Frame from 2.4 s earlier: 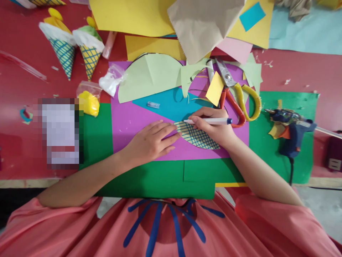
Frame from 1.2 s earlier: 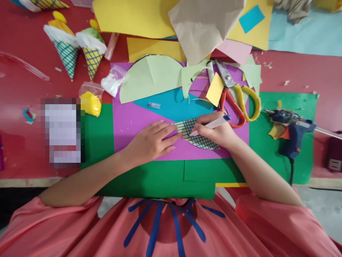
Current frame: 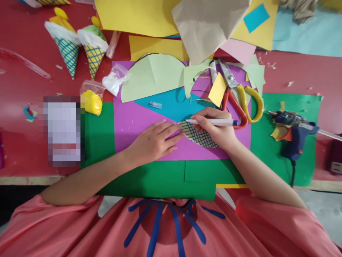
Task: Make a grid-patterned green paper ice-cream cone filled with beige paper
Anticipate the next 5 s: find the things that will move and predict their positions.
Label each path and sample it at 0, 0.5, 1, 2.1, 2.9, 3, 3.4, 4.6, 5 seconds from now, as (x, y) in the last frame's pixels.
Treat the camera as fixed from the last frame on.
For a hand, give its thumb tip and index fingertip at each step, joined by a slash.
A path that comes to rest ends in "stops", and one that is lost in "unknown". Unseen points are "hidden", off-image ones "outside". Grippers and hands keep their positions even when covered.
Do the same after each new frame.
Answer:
white marker with blue end: (213, 122) (211, 122) (210, 124) (213, 127) (212, 129) (212, 129) (208, 124) (209, 126) (209, 127)
right hand: (195, 118)/(193, 122) (194, 118)/(192, 122) (195, 120)/(193, 126) (198, 126)/(203, 134) (197, 131)/(204, 139) (197, 129)/(202, 138) (191, 120)/(188, 124) (192, 122)/(192, 130) (193, 124)/(197, 134)

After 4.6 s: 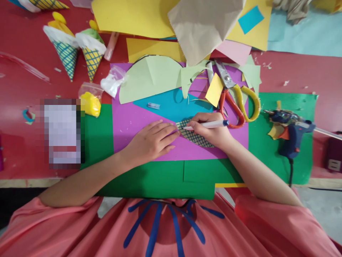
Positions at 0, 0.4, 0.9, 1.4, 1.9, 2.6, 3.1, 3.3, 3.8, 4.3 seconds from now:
white marker with blue end: (206, 126) (206, 127) (207, 128) (205, 123) (202, 123) (203, 125) (205, 127) (205, 127) (204, 127) (228, 118)
left hand: (172, 144)/(180, 134) (172, 144)/(179, 134) (172, 144)/(179, 134) (171, 142)/(179, 134) (171, 142)/(180, 133) (172, 142)/(178, 127) (171, 141)/(178, 128) (171, 141)/(177, 128) (171, 141)/(178, 128) (161, 128)/(170, 116)
right hand: (189, 122)/(190, 130) (191, 124)/(195, 133) (192, 128)/(196, 137) (189, 119)/(187, 124) (185, 121)/(183, 123) (186, 123)/(185, 128) (187, 125)/(188, 131) (187, 126)/(189, 133) (187, 126)/(190, 135) (217, 108)/(208, 103)

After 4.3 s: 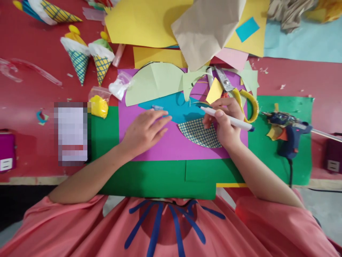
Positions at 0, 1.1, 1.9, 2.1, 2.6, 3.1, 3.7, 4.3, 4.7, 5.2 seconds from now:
white marker with blue end: (227, 119) (198, 134) (186, 145) (186, 146) (148, 92) stops
clear marker cap: (158, 108) (172, 135) (160, 143) (160, 145) (127, 107) (131, 107) (136, 107) stops
grid-patterned light green paper piece: (201, 133) (201, 133) (201, 133) (201, 133) (201, 133) (201, 117) (172, 113) (177, 119) (178, 120) (181, 122)
left hand: (165, 128)/(172, 117) (171, 138)/(173, 132) (176, 149)/(169, 145) (175, 150)/(168, 147) (142, 102)/(138, 96) (143, 111)/(148, 106) (167, 109)/(171, 97) (171, 111)/(181, 112) (171, 110)/(180, 103) (171, 114)/(180, 109)
right hand: (216, 110)/(209, 105) (195, 133)/(192, 132) (182, 154)/(179, 146) (182, 156)/(179, 148) (208, 118)/(207, 111) (219, 115)/(215, 113) (196, 129)/(192, 128) (185, 132)/(180, 129) (190, 131)/(185, 130) (188, 132)/(189, 130)

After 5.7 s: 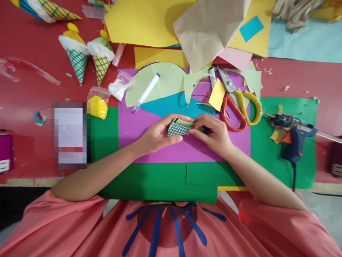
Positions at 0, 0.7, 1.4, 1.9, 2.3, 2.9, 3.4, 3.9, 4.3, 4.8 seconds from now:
left hand: (183, 139)/(188, 121) (180, 130)/(184, 115) (174, 122)/(177, 116) (174, 122)/(178, 117) (174, 121)/(178, 116) (175, 124)/(180, 119) (175, 123)/(179, 115) (176, 125)/(181, 117) stops
right hand: (189, 132)/(195, 133) (189, 132)/(195, 132) (193, 128)/(194, 122) (195, 124)/(197, 121) (195, 123)/(197, 121) (197, 123)/(197, 121) (199, 119)/(200, 121) (197, 121)/(199, 128) (189, 129)/(190, 134) (183, 133)/(186, 144)

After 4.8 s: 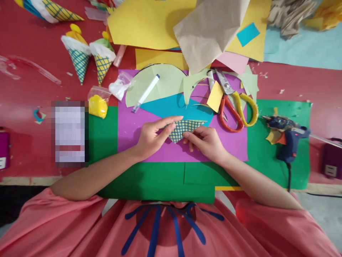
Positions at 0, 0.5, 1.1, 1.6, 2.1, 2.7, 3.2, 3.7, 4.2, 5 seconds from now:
grid-patterned light green paper piece: (183, 129) (185, 127) (184, 129) (181, 129) (184, 120) (181, 115) (179, 114) (179, 115) (180, 118) (180, 127)
left hand: (175, 125)/(180, 117) (174, 123)/(179, 115) (176, 125)/(179, 116) (174, 124)/(178, 117) (175, 123)/(172, 114) (178, 132)/(179, 125) (175, 124)/(172, 127) (175, 125)/(171, 127) (176, 125)/(167, 126) (177, 128)/(180, 120)
right hand: (182, 133)/(185, 143) (178, 140)/(184, 147) (187, 129)/(190, 135) (200, 120)/(193, 116) (202, 120)/(204, 118) (197, 126)/(195, 125) (192, 128)/(191, 129) (190, 131)/(187, 128) (193, 127)/(200, 122) (192, 125)/(191, 124)

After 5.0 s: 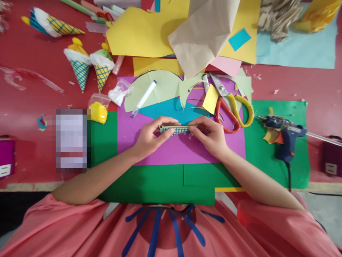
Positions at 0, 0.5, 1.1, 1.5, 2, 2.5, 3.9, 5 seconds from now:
grid-patterned light green paper piece: (177, 130) (177, 131) (178, 132) (179, 133) (177, 130) (177, 129) (172, 122) (166, 125)
left hand: (174, 131)/(176, 123) (173, 128)/(175, 124) (174, 132)/(179, 124) (174, 133)/(181, 124) (171, 130)/(178, 120) (173, 130)/(182, 122) (173, 125)/(178, 117) (169, 124)/(175, 124)
right hand: (188, 128)/(188, 127) (189, 128)/(191, 127) (188, 129)/(189, 129) (187, 127)/(189, 128) (181, 125)/(184, 120) (181, 125)/(183, 124) (188, 121)/(184, 120) (179, 130)/(182, 130)

